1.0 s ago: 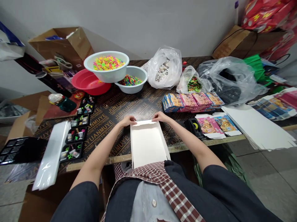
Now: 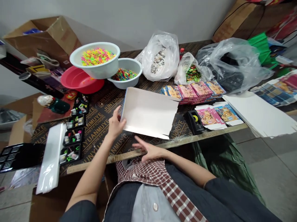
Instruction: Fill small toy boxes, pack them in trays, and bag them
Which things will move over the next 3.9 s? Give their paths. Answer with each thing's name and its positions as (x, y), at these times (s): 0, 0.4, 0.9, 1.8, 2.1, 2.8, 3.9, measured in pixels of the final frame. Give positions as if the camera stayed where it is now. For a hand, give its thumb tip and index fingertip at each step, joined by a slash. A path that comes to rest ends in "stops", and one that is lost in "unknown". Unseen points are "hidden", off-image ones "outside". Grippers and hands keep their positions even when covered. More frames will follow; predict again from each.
white cardboard tray: (149, 113) (155, 114) (147, 136) (147, 138) (148, 143) (149, 147) (146, 126)
blue smartphone: hidden (105, 203) (91, 165) (95, 157) (80, 154) (94, 143) (98, 153)
left hand: (123, 118)/(119, 106) (130, 133)/(123, 123) (138, 129)/(132, 120) (132, 123)/(128, 125) (124, 120)/(128, 129) (133, 132)/(132, 132) (134, 129)/(132, 122)
right hand: (140, 157)/(131, 140) (168, 120)/(175, 113) (149, 126)/(152, 115) (149, 118)/(154, 118) (151, 115)/(154, 122) (148, 127)/(145, 125) (162, 127)/(161, 119)

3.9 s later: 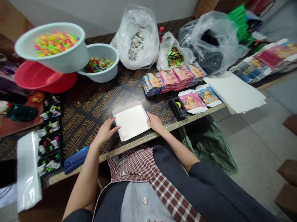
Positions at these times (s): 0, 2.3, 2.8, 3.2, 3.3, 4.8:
stack of blue toy boxes: (153, 83) (153, 83) (150, 83) (150, 82) (150, 82) (128, 97)
right hand: (147, 119)/(146, 111) (157, 102)/(158, 97) (152, 86)/(152, 81) (154, 84)/(153, 79) (153, 84)/(153, 79) (128, 106)/(131, 79)

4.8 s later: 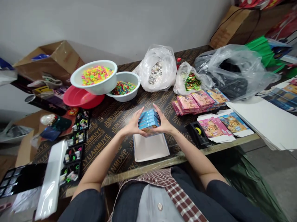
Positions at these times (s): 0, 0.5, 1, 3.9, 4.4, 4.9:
white cardboard tray: (151, 146) (155, 141) (155, 146) (155, 146) (155, 146) (157, 153)
stack of blue toy boxes: (148, 120) (141, 156) (148, 157) stops
stack of blue toy boxes: (217, 97) (217, 97) (217, 97) (141, 113) (138, 115) (140, 142)
left hand: (146, 134)/(143, 107) (129, 151)/(132, 140) (131, 127)/(143, 126) (139, 124)/(138, 104) (138, 126)/(132, 102) (136, 132)/(138, 133)
right hand: (148, 130)/(153, 105) (144, 164)/(131, 143) (160, 138)/(161, 121) (146, 99)/(137, 103) (139, 125)/(138, 101) (144, 149)/(133, 127)

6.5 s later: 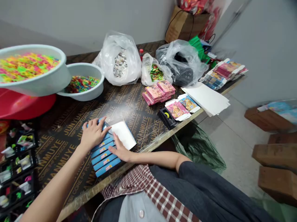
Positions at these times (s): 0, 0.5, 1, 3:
stack of blue toy boxes: (106, 159) (110, 155) stops
stack of pink toy boxes: (153, 94) (153, 94) (144, 98) (129, 137)
stack of pink toy boxes: (166, 89) (166, 89) (156, 94) (153, 100)
left hand: (107, 126)/(104, 117) (147, 89)/(143, 94) (146, 95)/(146, 97) (121, 166)/(111, 135)
right hand: (107, 145)/(113, 130) (170, 79)/(167, 85) (155, 90)/(157, 90) (135, 148)/(127, 123)

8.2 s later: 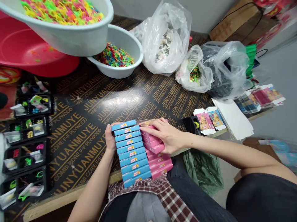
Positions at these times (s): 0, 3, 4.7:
white cardboard tray: (141, 150) (154, 142) (154, 142)
stack of pink toy boxes: (152, 138) (162, 123) (162, 123)
left hand: (107, 121)/(120, 125) (162, 152)/(151, 128) unknown
right hand: (155, 151)/(139, 128) (234, 177)/(207, 154) (151, 151)/(146, 133)

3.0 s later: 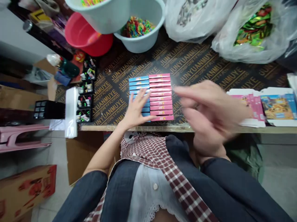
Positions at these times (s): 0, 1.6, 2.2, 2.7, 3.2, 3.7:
clear plastic bag: (71, 112) (23, 116) hidden hidden hidden hidden
left hand: (153, 114)/(149, 91) outside outside/(20, 19) (139, 78)/(138, 71) (122, 20)/(121, 29) (88, 18)/(109, 36)
right hand: (176, 111)/(158, 91) (146, 113)/(144, 97) (118, 99)/(119, 92) (146, 65)/(142, 80) (154, 133)/(144, 114) (161, 52)/(149, 62)

